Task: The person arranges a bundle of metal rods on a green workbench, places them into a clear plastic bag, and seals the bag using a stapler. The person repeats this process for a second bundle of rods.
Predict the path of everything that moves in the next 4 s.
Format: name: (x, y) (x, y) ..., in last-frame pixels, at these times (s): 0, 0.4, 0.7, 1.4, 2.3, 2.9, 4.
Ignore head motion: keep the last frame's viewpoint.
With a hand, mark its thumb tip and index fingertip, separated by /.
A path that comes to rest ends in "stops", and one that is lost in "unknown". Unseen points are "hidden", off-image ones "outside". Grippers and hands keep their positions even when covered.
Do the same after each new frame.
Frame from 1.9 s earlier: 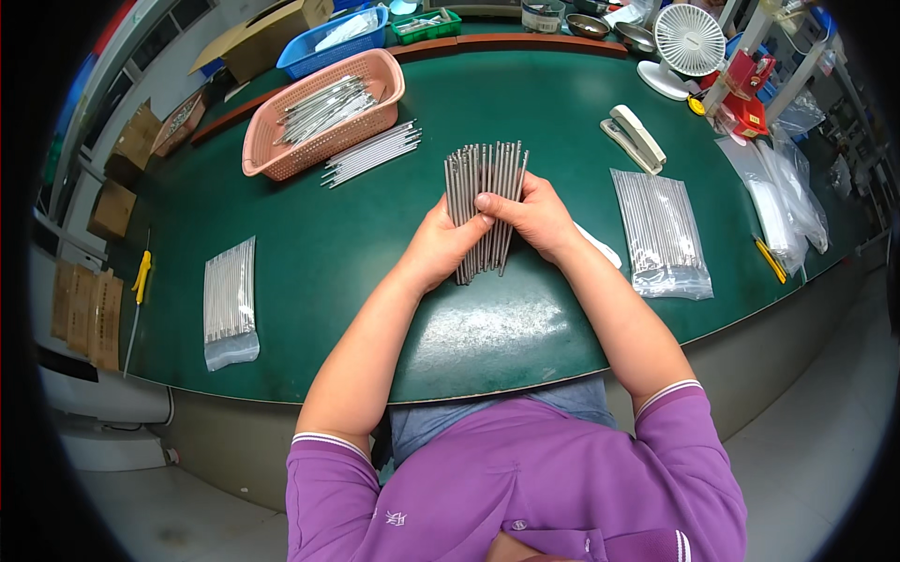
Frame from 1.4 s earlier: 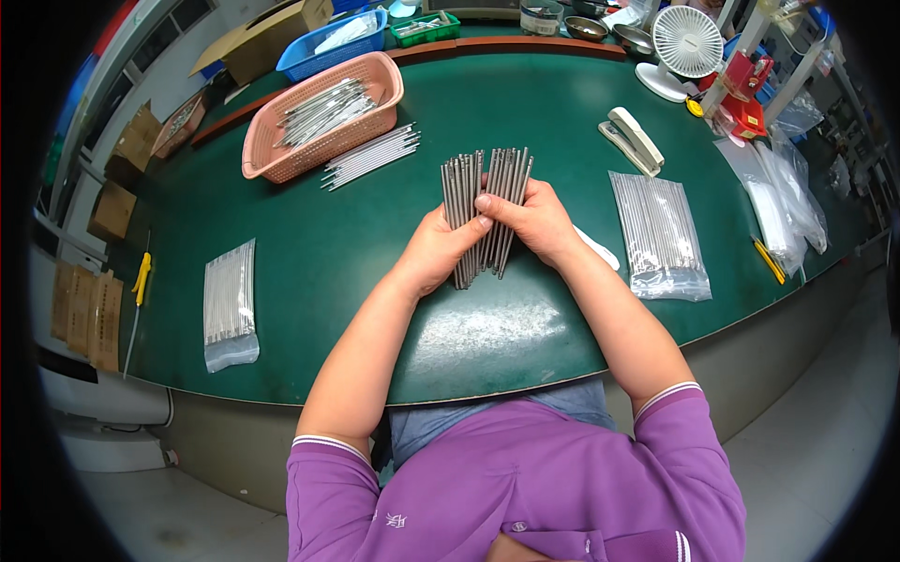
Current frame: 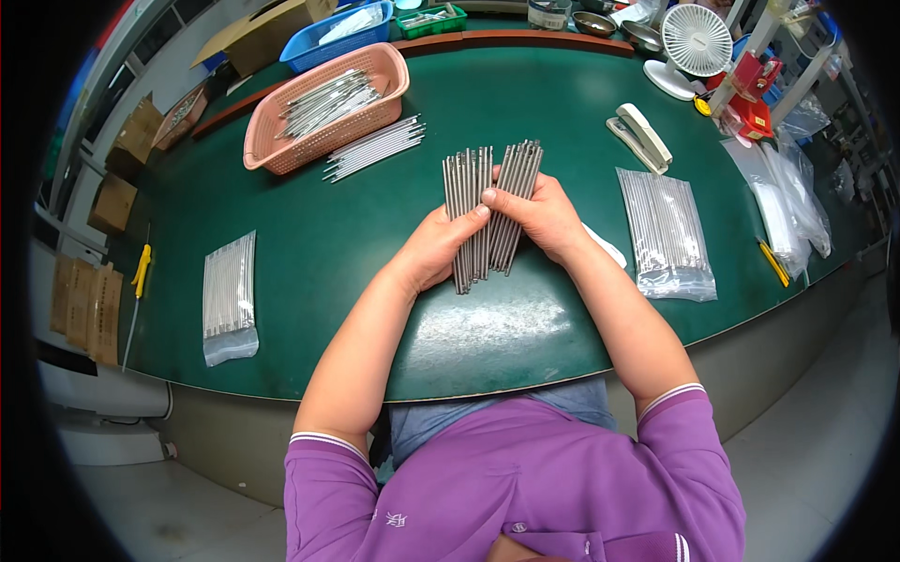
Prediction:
left hand: (487, 207)/(494, 183) (483, 212)/(496, 199) (480, 214)/(496, 198) (491, 209)/(507, 208) stops

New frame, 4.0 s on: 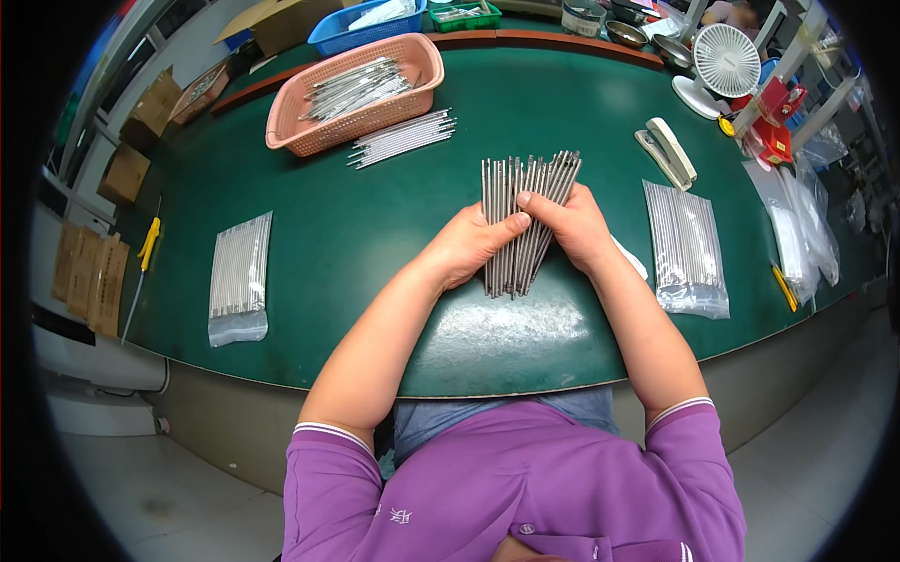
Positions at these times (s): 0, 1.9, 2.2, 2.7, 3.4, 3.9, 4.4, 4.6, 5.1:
bundle of metal rods: (523, 225) (735, 373) (720, 409) (714, 323) (696, 318) (704, 305) (698, 229) hidden hidden
clear plastic bag of rods: (686, 250) (705, 259) (699, 253) (691, 239) (707, 250) (713, 249) (708, 236) (699, 241) (701, 236)
left hand: (528, 215)/(531, 208) (676, 301)/(689, 269) (689, 284)/(682, 274) (677, 275)/(676, 262) (708, 255)/(704, 245) (714, 271)/(711, 266) (713, 262)/(712, 255) (710, 300)/(715, 292) (713, 296)/(721, 284)
right hand: (522, 197)/(514, 188) (735, 357)/(713, 375) (722, 396)/(708, 412) (705, 322)/(692, 292) (680, 335)/(680, 326) (691, 307)/(687, 298) (692, 253)/(700, 226) (686, 310)/(699, 260) (686, 312)/(691, 270)

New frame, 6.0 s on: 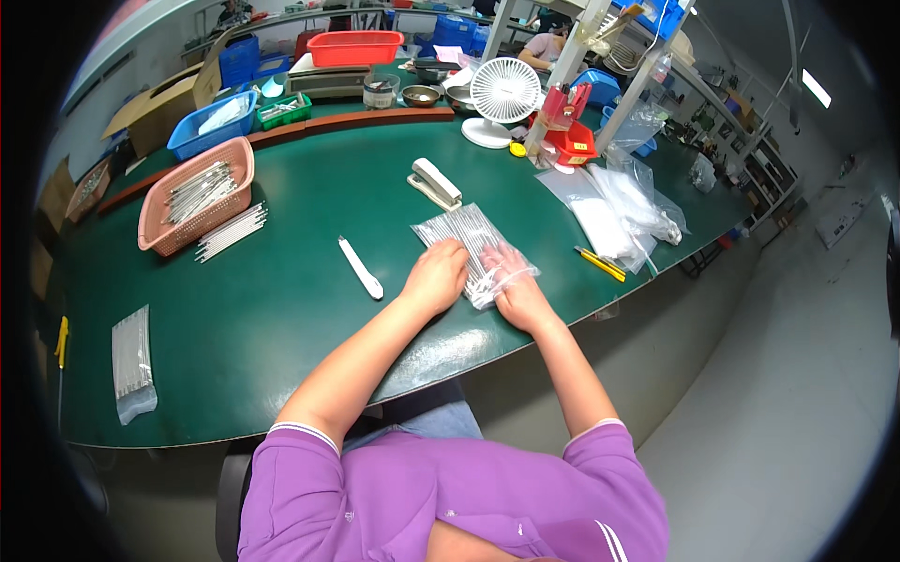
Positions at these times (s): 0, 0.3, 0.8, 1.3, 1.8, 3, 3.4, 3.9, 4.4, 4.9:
clear plastic bag of rods: (475, 253) (473, 252) (465, 297) (472, 284) (482, 280) stops
smaller bundle of metal rods: (232, 232) (232, 232) (232, 232) (232, 232) (225, 236) (232, 240) (242, 252) (228, 263) (180, 296) (146, 368)
left hand: (465, 274)/(465, 258) (469, 257)/(461, 239) (462, 302)/(459, 272) (472, 296)/(472, 270) (261, 242)/(242, 215) (260, 251)/(243, 217) (243, 265)/(241, 248) (247, 246)/(240, 247) (188, 261)/(202, 270) (146, 361)/(169, 356)
right hand: (499, 277)/(488, 259) (543, 260)/(548, 244) (498, 327)/(498, 301) (495, 321)/(497, 284) (505, 314)/(503, 299) (510, 314)/(506, 305) (512, 311)/(507, 304) (410, 315)/(397, 299) (302, 345)/(282, 311) (254, 329)/(240, 348)

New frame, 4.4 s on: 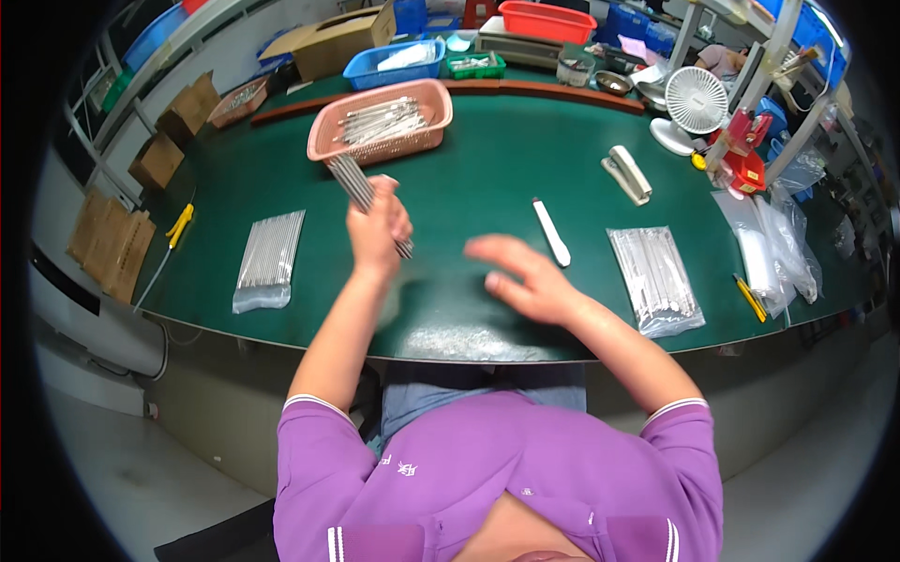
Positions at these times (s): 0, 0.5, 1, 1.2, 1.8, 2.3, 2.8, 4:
smaller bundle of metal rods: (370, 205) (318, 264) (431, 305) (438, 279) (436, 283) (442, 281) (459, 291) (442, 274)
left hand: (382, 176)/(392, 188) (316, 255)/(339, 258) (469, 309)/(449, 299) (482, 290)/(474, 280) (433, 280)/(432, 245) (449, 313)/(431, 266) (467, 373)/(450, 297) (492, 358)/(492, 283)
right hand: (485, 287)/(472, 248) (441, 257)/(413, 271) (456, 272)/(431, 234) (441, 325)/(417, 265) (422, 297)/(421, 275) (431, 347)/(395, 306) (488, 357)/(453, 314) (469, 228)/(441, 220)

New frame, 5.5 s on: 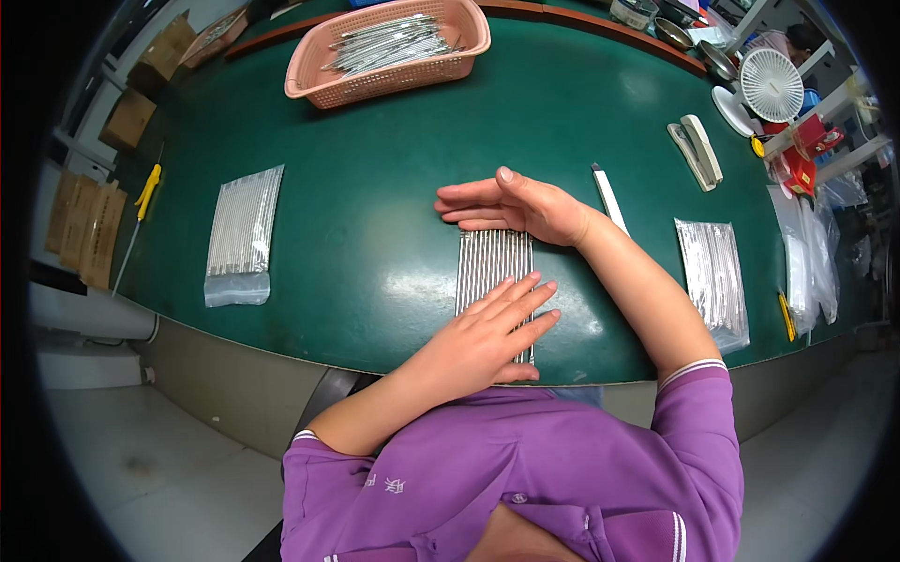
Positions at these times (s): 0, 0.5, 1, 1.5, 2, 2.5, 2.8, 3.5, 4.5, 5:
left hand: (533, 381)/(558, 315) (510, 385)/(540, 314) (484, 370)/(479, 274) (479, 371)/(472, 272) (369, 297)/(351, 261) (365, 297)/(357, 265) stops
right hand: (498, 165)/(446, 194) (497, 157)/(449, 188) (526, 268)/(491, 213) (535, 341)/(505, 259) (459, 286)/(426, 248) (432, 288)/(402, 244) (421, 288)/(393, 243) (437, 291)/(409, 244) (489, 294)/(459, 249) unknown

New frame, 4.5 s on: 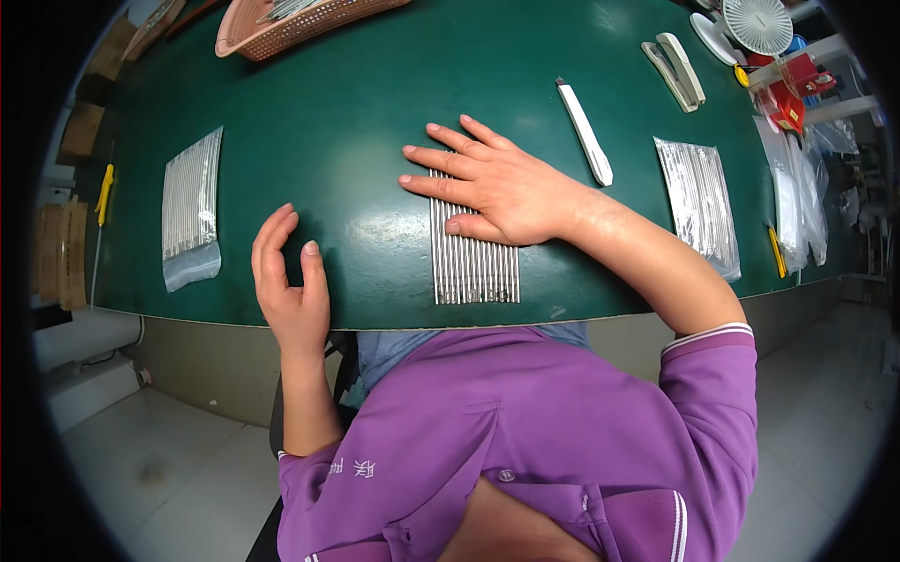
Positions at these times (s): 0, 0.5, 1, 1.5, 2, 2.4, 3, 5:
smaller bundle of metal rods: (472, 228) hidden hidden hidden (449, 223) (453, 224) (467, 224) hidden

